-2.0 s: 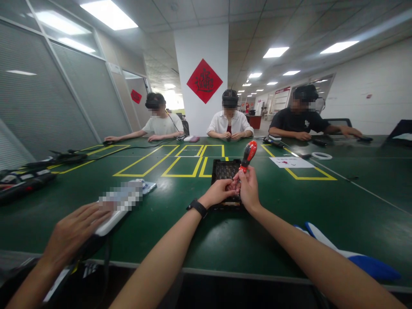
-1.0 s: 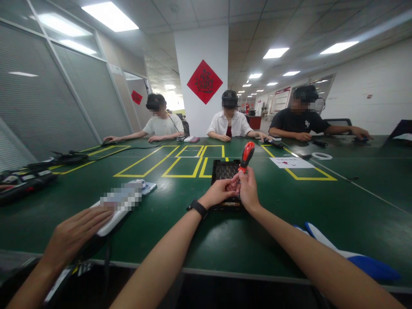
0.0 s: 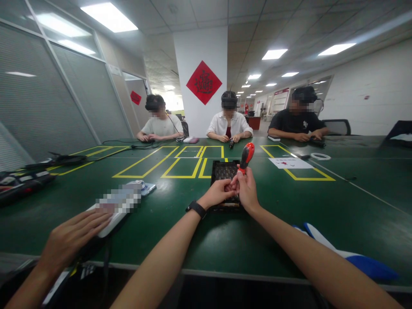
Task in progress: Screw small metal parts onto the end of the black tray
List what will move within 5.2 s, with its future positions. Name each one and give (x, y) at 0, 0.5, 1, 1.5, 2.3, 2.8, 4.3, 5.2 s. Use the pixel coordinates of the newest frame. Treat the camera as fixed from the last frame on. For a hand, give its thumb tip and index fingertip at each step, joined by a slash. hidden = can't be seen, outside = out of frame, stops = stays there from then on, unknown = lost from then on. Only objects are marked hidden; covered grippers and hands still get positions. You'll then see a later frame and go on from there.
red and black screwdriver: (244, 163) (247, 163) (246, 164) (244, 163) (244, 163) (243, 162) (248, 163) (253, 162)
left hand: (241, 193)/(237, 192) (236, 185)/(236, 191) (241, 193)/(238, 195) (241, 194)/(239, 193) (237, 190)/(234, 194) (237, 193)/(236, 193) (237, 198)/(234, 194) (234, 196)/(236, 191)
right hand: (241, 173)/(239, 168) (244, 172)/(241, 169) (242, 172)/(240, 168) (240, 173)/(238, 168) (242, 172)/(238, 169) (241, 172)/(238, 169) (245, 171)/(243, 168) (249, 171)/(248, 167)

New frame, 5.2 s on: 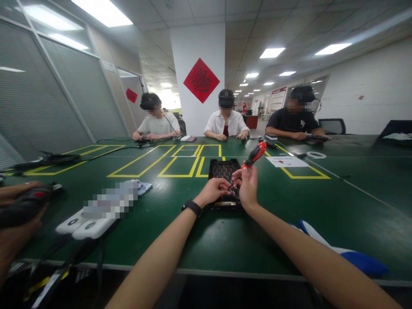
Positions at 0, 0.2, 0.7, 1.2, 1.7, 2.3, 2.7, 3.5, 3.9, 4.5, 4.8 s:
red and black screwdriver: (250, 160) (250, 160) (252, 162) (253, 162) (248, 162) (250, 161) (248, 161) (240, 161) (240, 161) (246, 161) (245, 162)
left hand: (231, 194)/(233, 189) (231, 194)/(232, 188) (231, 193)/(232, 186) (231, 193)/(232, 187) (231, 194)/(233, 189) (230, 193)/(234, 188) (233, 195)/(235, 187) (225, 176)/(229, 196) (226, 176)/(229, 197) (237, 191)/(236, 188) (237, 191)/(233, 190)
right hand: (246, 170)/(245, 166) (246, 170)/(245, 165) (248, 169)/(246, 166) (249, 169)/(247, 166) (244, 170)/(243, 166) (247, 169)/(244, 165) (246, 170)/(243, 165) (239, 171)/(235, 167) (239, 171)/(236, 169) (244, 169)/(243, 167) (243, 169)/(242, 166)

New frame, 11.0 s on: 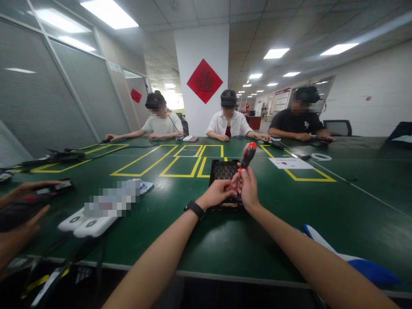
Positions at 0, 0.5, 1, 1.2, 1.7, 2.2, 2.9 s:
red and black screwdriver: (245, 162) (248, 163) (244, 168) (248, 169) (247, 170) (258, 165) (251, 165)
left hand: (237, 193)/(236, 192) (236, 191)/(236, 192) (217, 186)/(223, 183) (219, 186)/(224, 185) (221, 187)/(224, 186) (232, 183)/(231, 193) (234, 184)/(236, 200)
right hand: (245, 170)/(239, 166) (246, 170)/(241, 167) (238, 172)/(238, 169) (242, 172)/(241, 171) (242, 171)/(240, 171) (256, 170)/(250, 170) (249, 170)/(243, 173)

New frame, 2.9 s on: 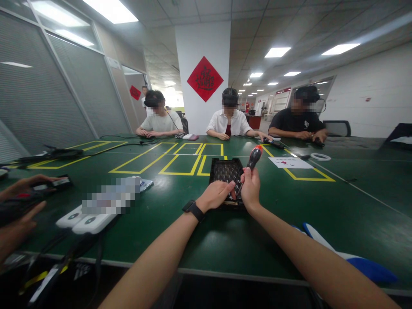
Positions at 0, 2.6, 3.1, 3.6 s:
left hand: (234, 183)/(236, 199) (241, 193)/(238, 194) stops

